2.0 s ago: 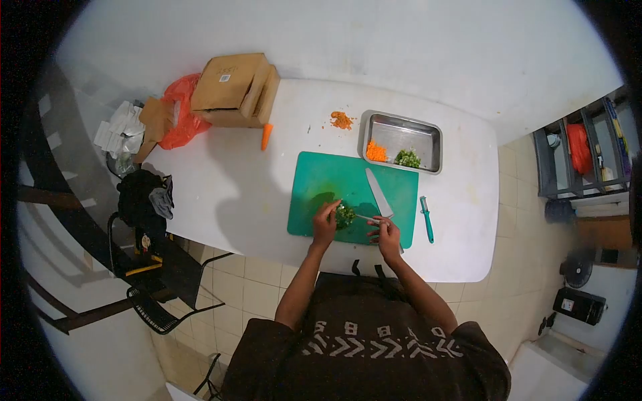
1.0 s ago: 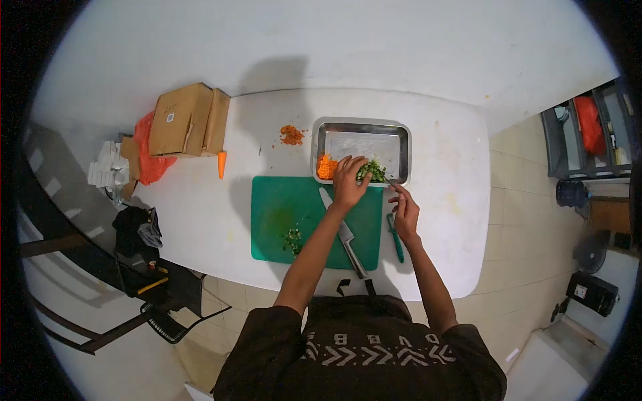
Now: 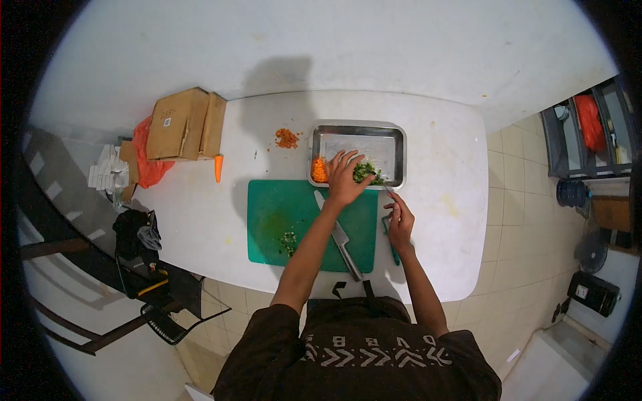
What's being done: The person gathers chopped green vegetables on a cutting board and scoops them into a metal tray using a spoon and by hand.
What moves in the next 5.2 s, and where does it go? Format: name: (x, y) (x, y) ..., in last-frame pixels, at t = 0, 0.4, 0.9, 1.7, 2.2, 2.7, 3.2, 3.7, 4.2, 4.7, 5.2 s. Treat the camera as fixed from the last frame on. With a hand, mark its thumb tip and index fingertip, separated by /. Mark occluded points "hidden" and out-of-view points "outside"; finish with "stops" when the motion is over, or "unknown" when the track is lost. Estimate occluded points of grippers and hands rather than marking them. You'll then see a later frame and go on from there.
metal spoon: (385, 186) (386, 185) (389, 186) (386, 188) (368, 196) (311, 220) (304, 237) (299, 242) (308, 245) (309, 266) (309, 256)
left hand: (370, 177)/(363, 157) (366, 175)/(358, 154) (365, 173)/(358, 155) (358, 174)/(356, 170) (337, 186)/(346, 177) (275, 254)/(264, 239) (296, 252)/(275, 231) (281, 257)/(267, 237) (289, 259)/(273, 236) (307, 256)/(288, 231) (283, 249)/(274, 228)
right hand: (396, 203)/(391, 194) (400, 203)/(394, 192) (402, 205)/(396, 194) (396, 208)/(393, 197) (384, 219)/(381, 207) (327, 233)/(323, 226) (318, 252)/(316, 243) (317, 250)/(313, 244) (325, 254)/(322, 247) (315, 277)/(316, 268) (324, 266)/(321, 259)

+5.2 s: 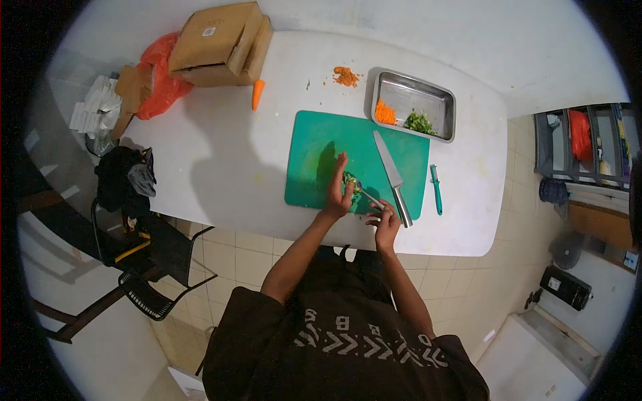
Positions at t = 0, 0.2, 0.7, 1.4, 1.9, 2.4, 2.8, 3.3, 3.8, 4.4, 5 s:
metal spoon: (368, 195) (374, 194) (368, 214) (392, 183) (448, 135) (446, 134) (451, 136) (454, 133) (407, 171) (365, 181) (361, 202)
chopped green vegetables: (351, 182) (360, 183) (366, 179) (374, 173) (427, 125) (424, 127) (426, 130) (419, 123) stops
left hand: (353, 182)/(346, 157) (343, 183)/(339, 160) (372, 191)/(357, 168) (366, 160)/(367, 153) (426, 123)/(429, 117) (431, 124)/(432, 117) (436, 122)/(435, 120) (419, 116)/(427, 112) (379, 144)/(378, 139) (351, 202)/(328, 184) (341, 201)/(327, 178)
right hand: (388, 205)/(379, 200) (394, 207)/(387, 200) (380, 223)/(373, 216) (418, 191)/(407, 187) (464, 146)/(456, 139) (455, 148)/(450, 139) (461, 154)/(455, 145) (464, 154)/(459, 144) (417, 188)/(412, 180) (386, 190)/(381, 183) (367, 220)/(368, 213)

